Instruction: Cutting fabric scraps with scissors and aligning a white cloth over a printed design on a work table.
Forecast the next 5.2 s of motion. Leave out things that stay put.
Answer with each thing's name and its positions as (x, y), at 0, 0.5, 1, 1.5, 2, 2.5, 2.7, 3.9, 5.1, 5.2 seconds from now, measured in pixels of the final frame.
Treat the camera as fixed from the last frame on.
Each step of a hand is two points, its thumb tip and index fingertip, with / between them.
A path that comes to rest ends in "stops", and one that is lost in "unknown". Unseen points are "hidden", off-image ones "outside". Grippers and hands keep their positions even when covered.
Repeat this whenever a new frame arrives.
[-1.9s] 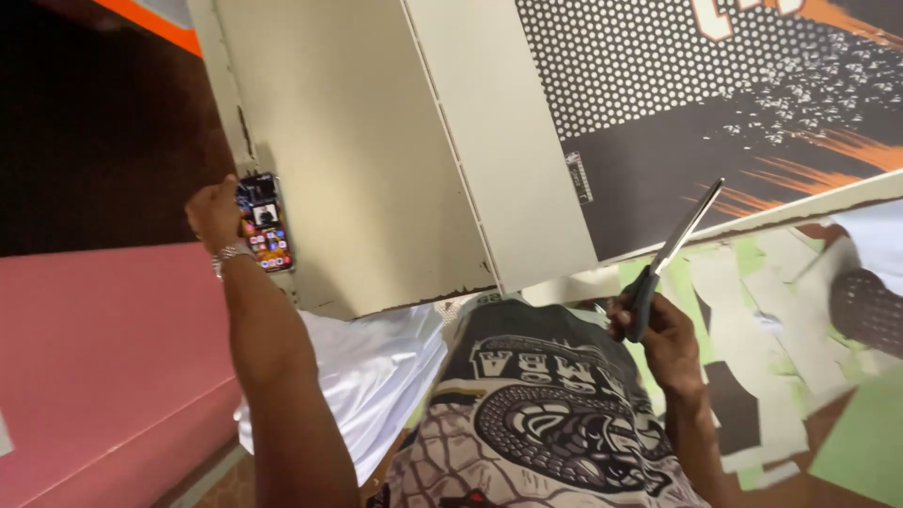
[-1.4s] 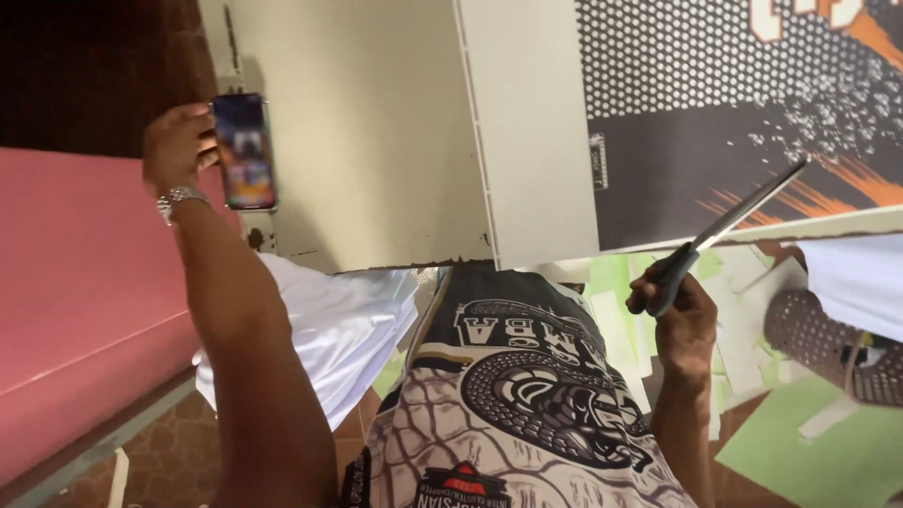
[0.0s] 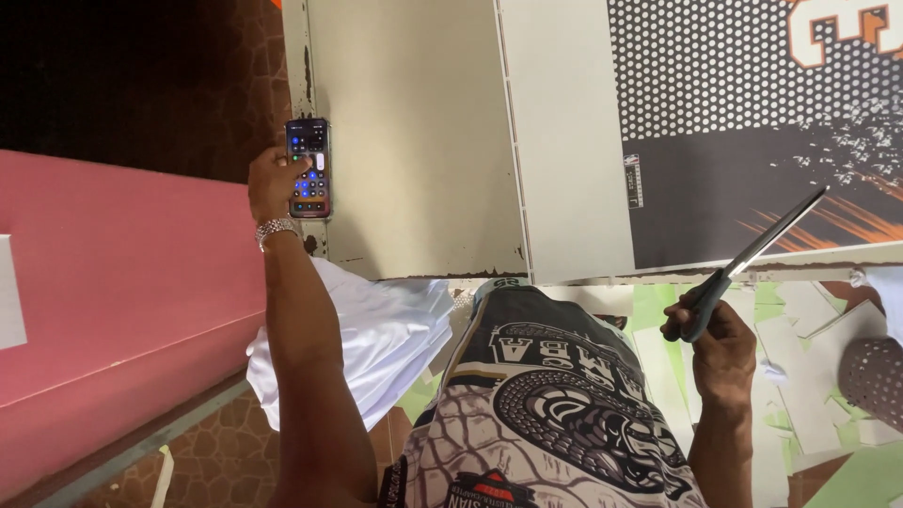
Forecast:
black-handled scissors: (727, 274) (717, 274) (707, 275) (680, 293) (638, 349) (650, 359) (652, 357) (626, 255) (629, 194) (627, 188)
left hand: (310, 161)/(300, 160) (310, 160)/(295, 155) (309, 157)/(296, 156) (380, 153)/(340, 127) (569, 275)/(576, 276) (606, 272)/(601, 241) (596, 259)/(591, 247) (589, 267)/(598, 262) (589, 262)/(617, 238) (591, 261)/(617, 236)
right hand: (678, 312)/(681, 302) (672, 312)/(677, 301) (664, 315)/(668, 304) (650, 334)/(646, 333) (636, 404)/(631, 392) (651, 381)/(649, 405) (655, 388)/(650, 408) (615, 278)/(616, 302) (629, 212)/(623, 240) (629, 203)/(614, 226)

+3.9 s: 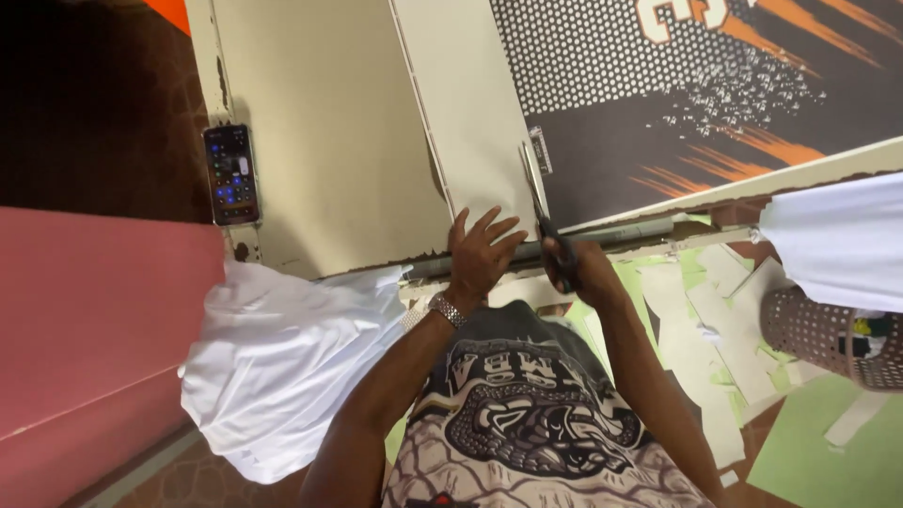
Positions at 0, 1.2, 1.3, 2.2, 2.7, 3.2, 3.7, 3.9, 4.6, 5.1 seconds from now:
black-handled scissors: (545, 220) (551, 163) (546, 157) (526, 110) (505, 63) (489, 14) outside outside outside (554, 107)
white paper strip: (466, 113) (466, 113) (466, 113) (466, 113) (466, 113) (466, 113) (450, 89) (454, 88) (402, 152) (426, 299)
left hand: (518, 240)/(525, 234) (517, 235)/(535, 207) (518, 233)/(535, 206) (521, 224)/(532, 199) (524, 209)/(539, 189) (514, 216)/(531, 198) (488, 212)/(510, 186) (482, 220)/(509, 190) (435, 254)/(440, 255) (463, 287)/(447, 276)
right hand: (539, 241)/(544, 265) (541, 181)/(542, 209) (541, 175)/(533, 199) (515, 120)/(523, 150) (488, 76)/(497, 103) (488, 28)/(496, 49) (471, 7)/(483, 24) outside outside/(464, 9) (565, 164)/(557, 163)

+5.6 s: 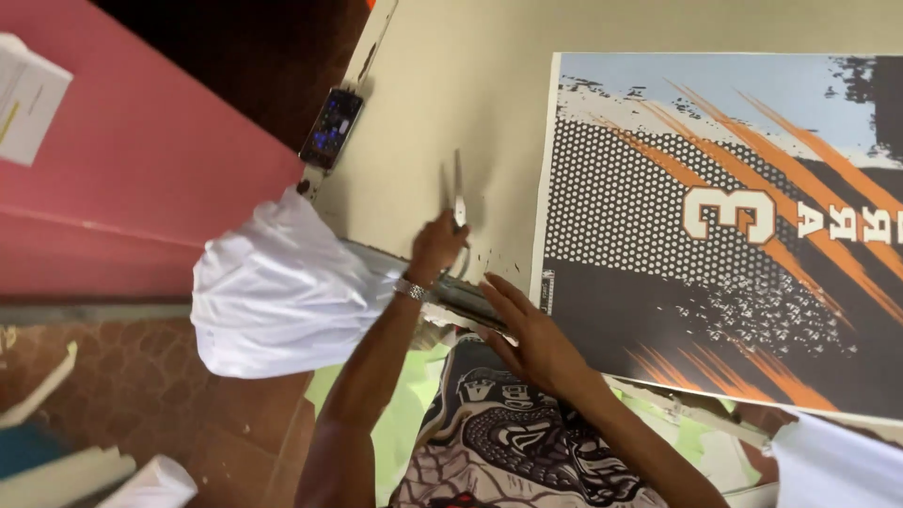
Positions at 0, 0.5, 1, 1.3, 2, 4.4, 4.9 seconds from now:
black-handled scissors: (460, 209) (437, 290) stops
printed jersey design sheet: (748, 226) (797, 233) (795, 224) (789, 251) (804, 217) (675, 128) (675, 128)
white cloth panel: (285, 294) (285, 294) (285, 294) (285, 294) hidden (378, 430) (364, 415)
left hand: (473, 231)/(463, 226) (452, 225)/(444, 190) (598, 291)/(582, 237) (609, 305)/(590, 248) (658, 375)/(643, 321) (507, 434)/(510, 430) (334, 505)/outside
right hand: (485, 336)/(478, 287) (727, 322)/(746, 310) outside outside outside unknown

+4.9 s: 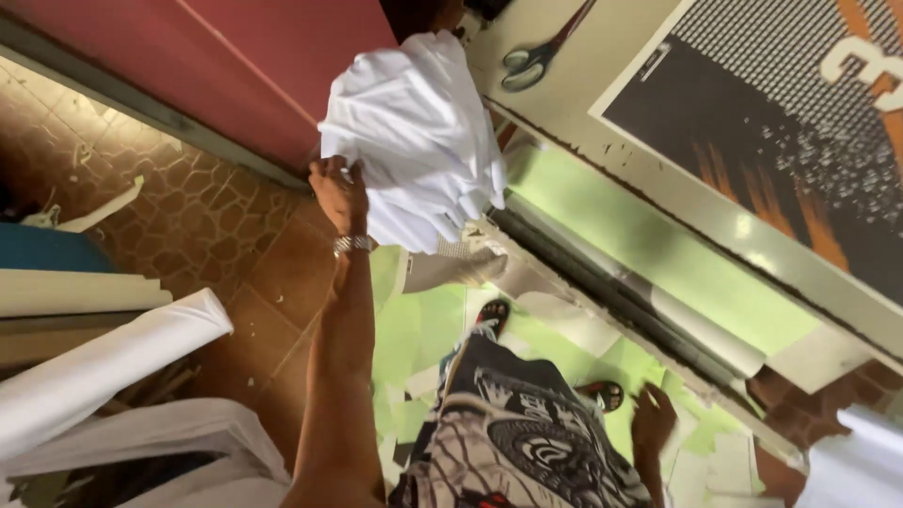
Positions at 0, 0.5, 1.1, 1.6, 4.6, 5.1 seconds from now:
white cloth panel: (409, 141) (442, 187) outside outside hidden hidden
left hand: (362, 162)/(350, 160) (559, 326)/(581, 310) (810, 454)/(774, 437) outside/(891, 497) unknown
right hand: (648, 383)/(656, 375) (563, 314)/(573, 295) outside/(743, 499) outside unknown

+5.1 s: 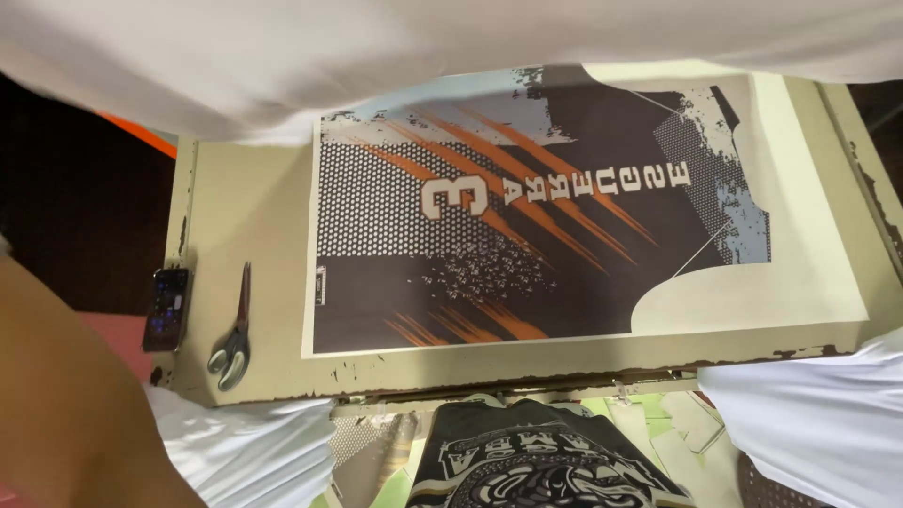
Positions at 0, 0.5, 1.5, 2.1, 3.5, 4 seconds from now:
white cloth panel: hidden (557, 115) (534, 164) (541, 180) (547, 211) (549, 219)

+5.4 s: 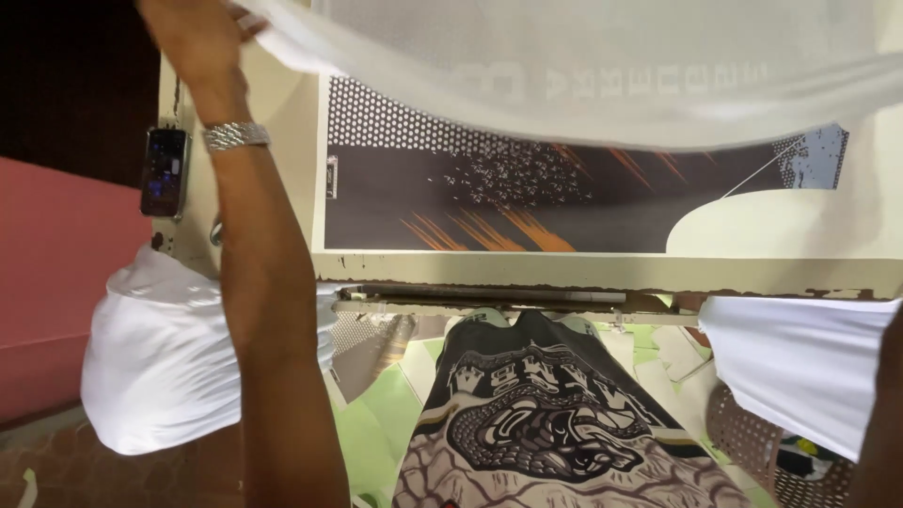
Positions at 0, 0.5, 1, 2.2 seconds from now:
white cloth panel: (578, 71) (580, 37) (349, 440) hidden
left hand: (171, 3)/(170, 3) (287, 113)/(291, 103) (177, 458)/(174, 441) unknown
right hand: (884, 308)/outside (782, 452)/(795, 434) (606, 391)/(600, 366) outside

